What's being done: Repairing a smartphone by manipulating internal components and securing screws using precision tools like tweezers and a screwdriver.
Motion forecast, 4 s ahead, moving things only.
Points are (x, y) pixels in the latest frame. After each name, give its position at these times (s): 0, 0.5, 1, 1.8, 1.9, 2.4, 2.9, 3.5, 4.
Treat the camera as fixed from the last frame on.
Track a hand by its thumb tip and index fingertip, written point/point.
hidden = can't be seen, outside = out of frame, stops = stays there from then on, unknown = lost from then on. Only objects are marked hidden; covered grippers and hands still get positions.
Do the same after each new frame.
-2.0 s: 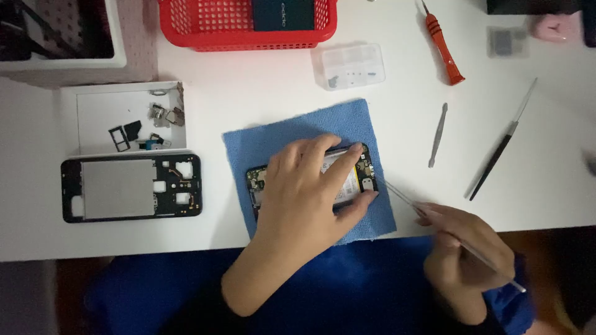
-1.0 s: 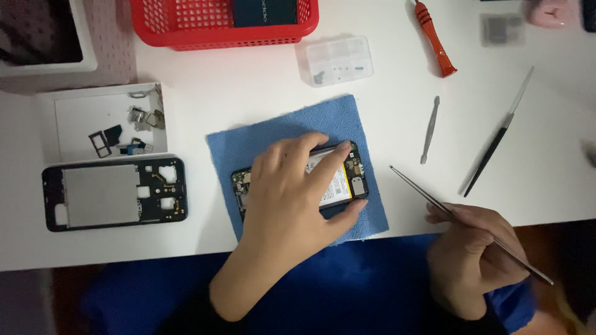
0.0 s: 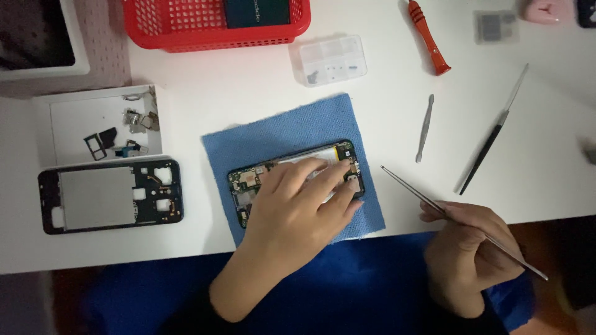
silver metal tweezers: (464, 223) (459, 224) (456, 226) (455, 227) (454, 227) (455, 229) (454, 229) (454, 232) (435, 221)
left hand: (359, 195)/(345, 190) (359, 194)/(350, 187) (358, 194)/(349, 187) (359, 190)/(351, 185) (359, 189)/(351, 186) (355, 187)/(350, 187) (353, 190)/(349, 190) (343, 200)/(350, 192) (347, 201)/(352, 188)
right hand: (470, 226)/(450, 213) (461, 230)/(437, 213) (455, 231)/(437, 214) (453, 230)/(435, 213) (454, 231)/(434, 215) (453, 232)/(433, 216) (452, 229)/(432, 214) (446, 230)/(426, 213) (424, 214)/(406, 203)

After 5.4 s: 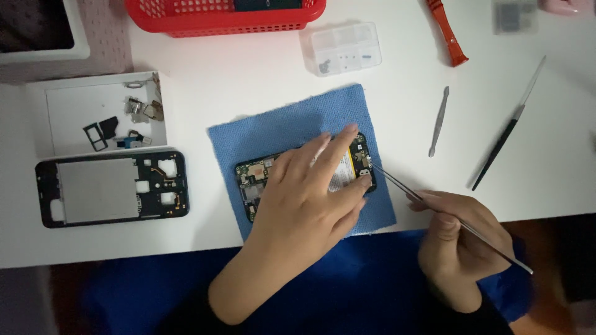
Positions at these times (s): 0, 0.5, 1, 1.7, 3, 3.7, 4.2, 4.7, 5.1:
silver metal tweezers: (453, 219) (458, 216) (460, 217) (454, 220) (441, 214) (446, 218) (464, 222) (549, 161) (559, 137)
left hand: (358, 194)/(364, 183) (361, 188)/(361, 184) (361, 187)/(358, 190) (359, 195)/(359, 190) (357, 194)/(362, 187) (357, 197)/(361, 188) (355, 196)/(363, 188) (355, 204)/(368, 182) (352, 206)/(365, 182)
right hand: (446, 209)/(423, 198) (453, 207)/(430, 195) (453, 209)/(435, 197) (449, 213)/(427, 203) (435, 209)/(417, 197) (440, 210)/(421, 200) (458, 225)/(444, 207) (539, 171)/(531, 159) (567, 169)/(544, 127)

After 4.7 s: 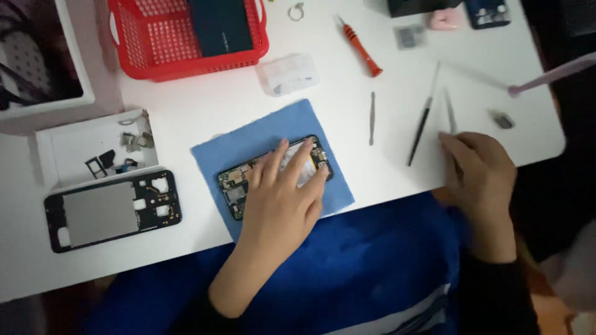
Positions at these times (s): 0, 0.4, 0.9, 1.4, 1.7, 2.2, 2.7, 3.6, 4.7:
silver metal tweezers: (454, 135) (459, 119) (451, 118) stops
orange precision screwdriver: (359, 47) (359, 47) (368, 42) (356, 142) (351, 139) (349, 136) (346, 136) (323, 141) (323, 145)
right hand: (452, 144)/(444, 136) (470, 139)/(448, 111) (379, 49)/(392, 49) (397, 123)/(379, 115) (382, 123)/(368, 118) (377, 123)/(366, 117) (375, 124)/(366, 116) (326, 124)/(330, 116) (325, 141)/(347, 134)

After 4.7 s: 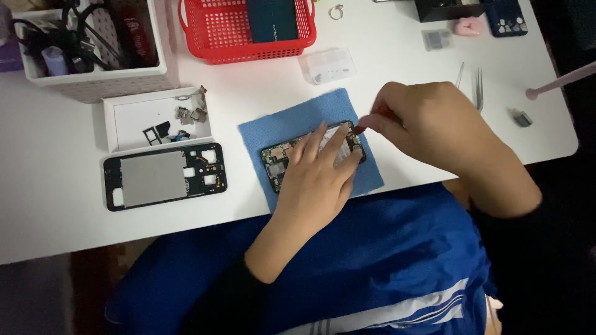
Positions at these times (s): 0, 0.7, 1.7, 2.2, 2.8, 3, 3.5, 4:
orange precision screwdriver: (367, 124) (360, 133) (358, 133) (354, 135) (357, 130) (352, 136) hidden hidden
right hand: (364, 123)/(385, 118) (358, 120)/(407, 134) (359, 129)/(390, 133) (348, 125)/(400, 135) (357, 130)/(370, 125) (355, 127)/(375, 125) (354, 126)/(373, 130) (350, 112)/(376, 123)

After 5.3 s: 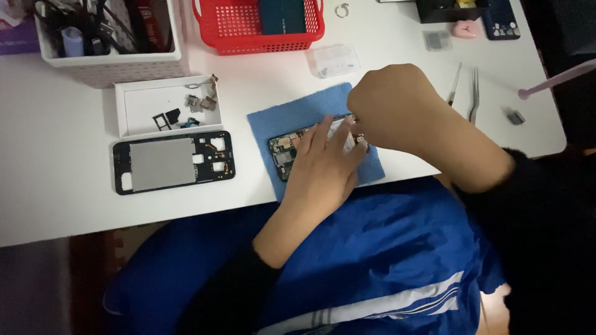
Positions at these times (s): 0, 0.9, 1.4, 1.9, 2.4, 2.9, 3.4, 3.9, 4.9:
orange precision screwdriver: hidden (362, 125) (375, 122) (383, 133) (381, 129) (380, 123) (375, 114) (373, 112) (374, 120)
left hand: (349, 165)/(362, 145) (352, 161)/(361, 147) (351, 163)/(363, 145) (338, 164)/(342, 145) (325, 187)/(324, 169) (322, 207)/(313, 182) (319, 213)/(314, 189) (314, 211)/(314, 190) (325, 222)/(313, 192)
right hand: (372, 117)/(382, 123) (375, 117)/(390, 123) (375, 126)/(379, 123) (390, 143)/(389, 119) (394, 136)/(393, 115) (390, 133)/(394, 115) (391, 134)/(394, 114) (388, 132)/(391, 118) (387, 136)/(390, 124)

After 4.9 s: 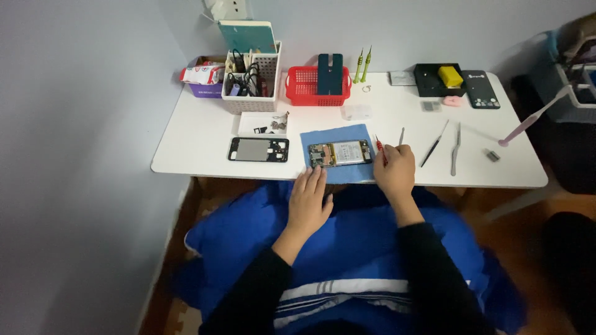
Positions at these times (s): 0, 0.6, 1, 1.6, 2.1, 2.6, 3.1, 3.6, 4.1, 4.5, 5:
silver metal tweezers: (456, 149) (456, 149) (449, 148) (441, 159) (428, 177) (428, 181) (453, 168) (355, 142) (304, 115) stops
right hand: (381, 152)/(385, 147) (424, 160)/(433, 146) (432, 165)/(441, 157) (401, 187)/(426, 161) (430, 190)/(423, 181) (439, 197)/(425, 174) (438, 170)/(451, 148) (342, 142)/(344, 135) (295, 112)/(298, 114) (295, 118)/(298, 118) (299, 113)/(301, 117)

